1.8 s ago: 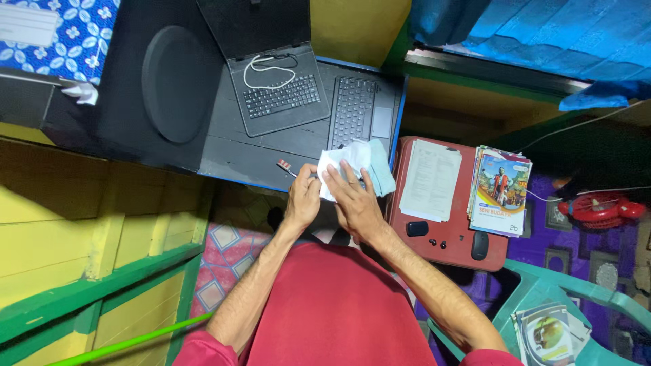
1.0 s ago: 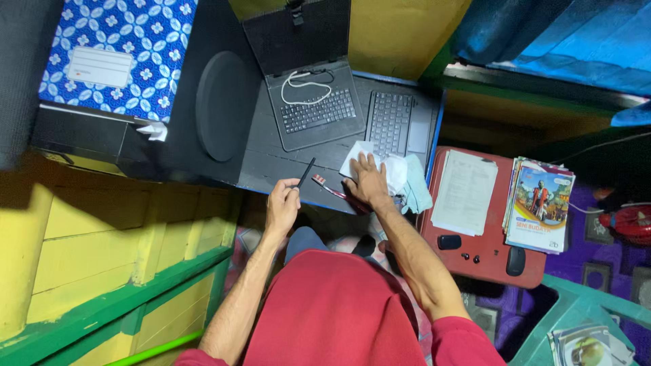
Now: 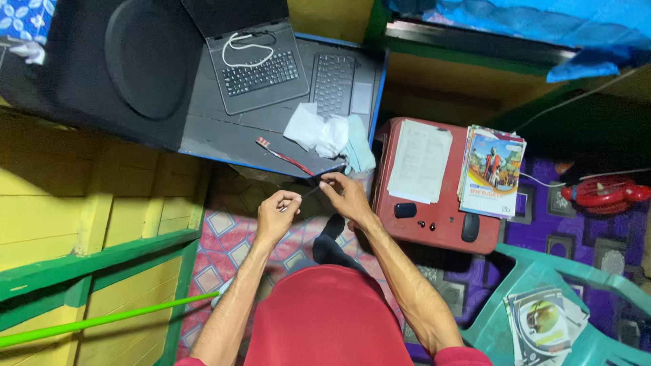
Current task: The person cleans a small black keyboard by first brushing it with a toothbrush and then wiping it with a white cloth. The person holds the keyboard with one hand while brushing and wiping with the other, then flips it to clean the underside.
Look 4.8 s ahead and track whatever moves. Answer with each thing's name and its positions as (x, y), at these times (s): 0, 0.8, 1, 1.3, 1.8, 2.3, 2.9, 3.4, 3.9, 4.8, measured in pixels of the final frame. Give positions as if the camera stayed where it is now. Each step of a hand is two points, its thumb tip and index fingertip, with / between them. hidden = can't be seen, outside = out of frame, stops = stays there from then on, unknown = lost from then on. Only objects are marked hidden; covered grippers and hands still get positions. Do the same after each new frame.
black pen: (308, 192) (344, 285) (373, 275) (423, 249) (433, 221) (437, 209) stops
light blue cloth: (358, 144) (358, 144) (358, 144) (358, 144) (358, 144) (358, 144) (358, 144) (358, 144) (358, 144) (366, 119)
left hand: (298, 200)/(298, 199) (337, 265)/(336, 263) (357, 268)/(357, 262) (385, 259)/(382, 256) (400, 238)/(395, 236) (399, 236)/(394, 234) (367, 242)/(363, 238) (289, 251)/(288, 246) (258, 248)/(257, 243) (273, 146)/(272, 145)
right hand: (323, 186)/(324, 177) (350, 292)/(348, 287) (370, 284)/(369, 281) (407, 258)/(408, 257) (415, 233)/(417, 234) (418, 230)/(423, 229) (406, 249)/(407, 245) (366, 244)/(368, 235) (344, 223)/(351, 212) (373, 113)/(374, 120)

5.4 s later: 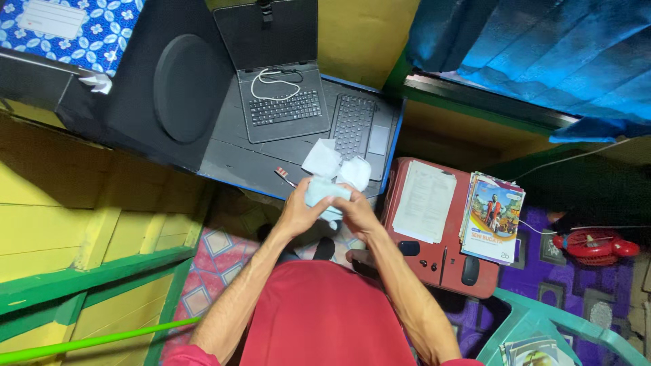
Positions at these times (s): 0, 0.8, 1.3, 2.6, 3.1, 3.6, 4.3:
crumpled white cloth: (354, 173) (354, 173) (349, 172) (251, 153) stops
light blue cloth: (325, 194) (232, 158) (220, 149) stops
left hand: (329, 198)/(316, 178) (228, 152)/(213, 153) (254, 163)/(240, 145) (251, 174)/(244, 161) (299, 164)/(296, 155) (328, 186)/(330, 159) (326, 185)/(324, 157)
right hand: (332, 198)/(330, 187) (323, 179)/(324, 176) (346, 172)/(362, 180) (287, 163)/(300, 158) (354, 162)/(377, 155) (369, 148)/(387, 146) (359, 154)/(388, 142)

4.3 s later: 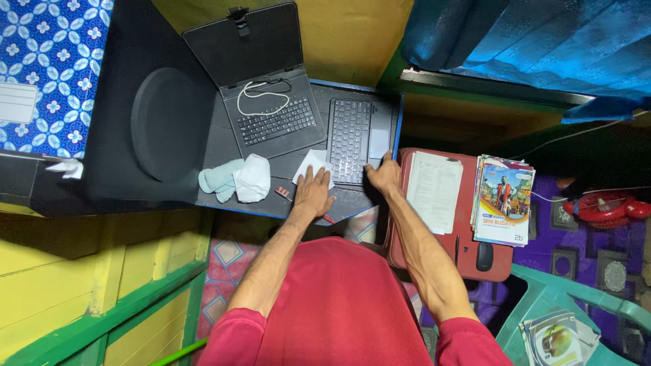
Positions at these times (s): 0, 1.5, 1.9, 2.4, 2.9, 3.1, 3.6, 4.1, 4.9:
flat white tissue: (313, 167) (314, 169) (314, 173) (312, 202) stops
small black keyboard with touchpad: (359, 141) (363, 136) (385, 148) (370, 170) (362, 192) (357, 191) (352, 167) (313, 187) (317, 190)
left hand: (333, 199)/(327, 169) (324, 207)/(327, 168) (329, 203)/(329, 166) (340, 179)/(331, 169) (325, 188)/(326, 189) (323, 193)/(321, 189) (321, 217)/(320, 204) (268, 215)/(274, 202) (272, 211)/(276, 198)
right hand: (364, 162)/(393, 145) (381, 135)/(389, 131) (409, 153)/(404, 151) (399, 190)/(395, 184) (379, 216)/(379, 204) (375, 214)/(375, 200) (371, 201)/(372, 182) (393, 188)/(386, 177) (377, 187)/(380, 185)

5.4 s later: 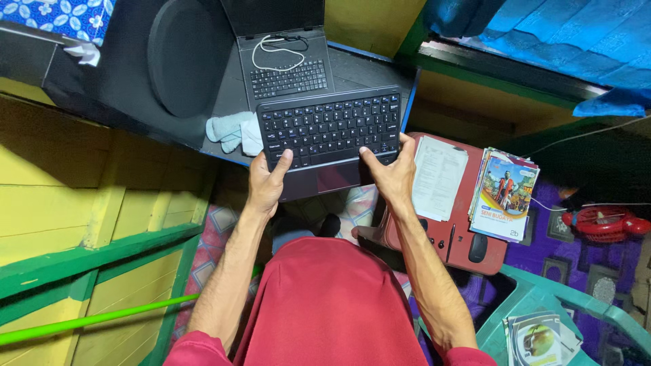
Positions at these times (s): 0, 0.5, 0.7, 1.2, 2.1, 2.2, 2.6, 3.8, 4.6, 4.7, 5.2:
small black keyboard with touchpad: (330, 142) (337, 143) (331, 144) (328, 158) (333, 166) (334, 166) (317, 158) (303, 154) (212, 165) (211, 170) (228, 166)
red toothbrush: (296, 155) (296, 155) (296, 155) (296, 155) (296, 155) (296, 155) (296, 155) (296, 155) (296, 155) (296, 155) (297, 172)
left hand: (290, 154)/(293, 145) (306, 158)/(302, 148) (301, 160)/(296, 148) (293, 166)/(289, 155) (296, 174)/(292, 161) (295, 174)/(290, 161) (248, 173)/(266, 155) (291, 188)/(298, 174) (208, 197)/(205, 178) (209, 201)/(205, 183) (223, 198)/(223, 181)
right hand: (364, 150)/(393, 136) (355, 153)/(405, 128) (374, 148)/(394, 137) (379, 140)/(387, 133) (368, 147)/(390, 127) (368, 146)/(390, 129) (371, 142)/(375, 132) (356, 141)/(362, 126) (349, 146)/(353, 141) (335, 154)/(340, 151) (313, 170)/(319, 167)

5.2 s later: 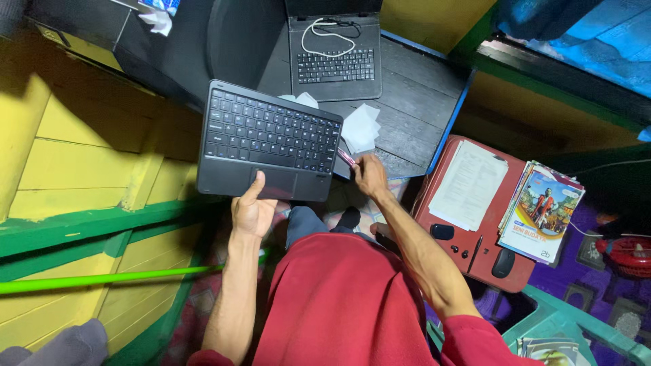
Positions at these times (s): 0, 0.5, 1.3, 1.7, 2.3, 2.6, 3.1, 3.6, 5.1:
small black keyboard with touchpad: (270, 143) (311, 118) (323, 98) (322, 95) (331, 90) (335, 91) (344, 97) (356, 102) (355, 109)
red toothbrush: (346, 159) (423, 125) (386, 156) (387, 157) (346, 172) (361, 165) (339, 167) (465, 137) (455, 149)
left hand: (262, 175)/(263, 158) (295, 149)/(300, 134) (306, 131)/(313, 119) (303, 128)/(311, 116) (308, 123)/(319, 115) (293, 122)/(319, 109) (284, 125)/(324, 110) (308, 129)/(330, 118) (337, 148)/(319, 129)
right hand: (349, 159)/(355, 156) (418, 142)/(415, 135) (391, 179)/(391, 155) (394, 180)/(394, 158) (361, 194)/(353, 171) (371, 184)/(366, 163) (351, 187)/(343, 163) (427, 150)/(425, 142) (412, 159)/(409, 157)

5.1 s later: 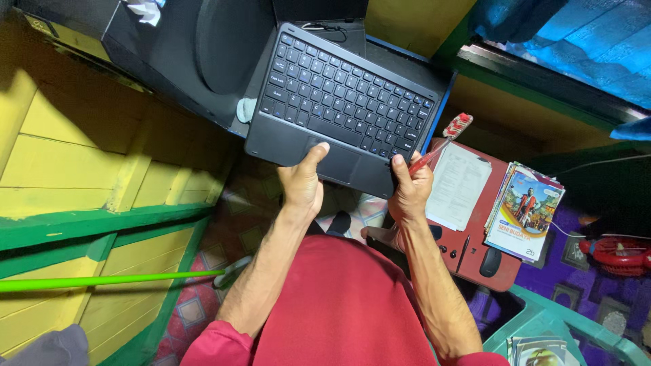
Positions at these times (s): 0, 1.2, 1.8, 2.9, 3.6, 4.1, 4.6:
small black keyboard with touchpad: (342, 111) (337, 122) (332, 96) (338, 102) (344, 106) (344, 108) (351, 115)
red toothbrush: (438, 147) (434, 98) (393, 138) (401, 125) (406, 119) (339, 154) (382, 126)
left hand: (325, 149)/(307, 131) (295, 144)/(308, 135) (310, 146)/(305, 128) (319, 152)/(313, 134) (322, 155)/(318, 138) (322, 155)/(318, 139) (329, 158)/(327, 144)
right hand: (398, 158)/(395, 156) (406, 122)/(400, 120) (390, 161)/(397, 132) (399, 147)/(409, 120) (405, 143)/(413, 112) (350, 178)/(343, 150) (387, 148)/(387, 119)

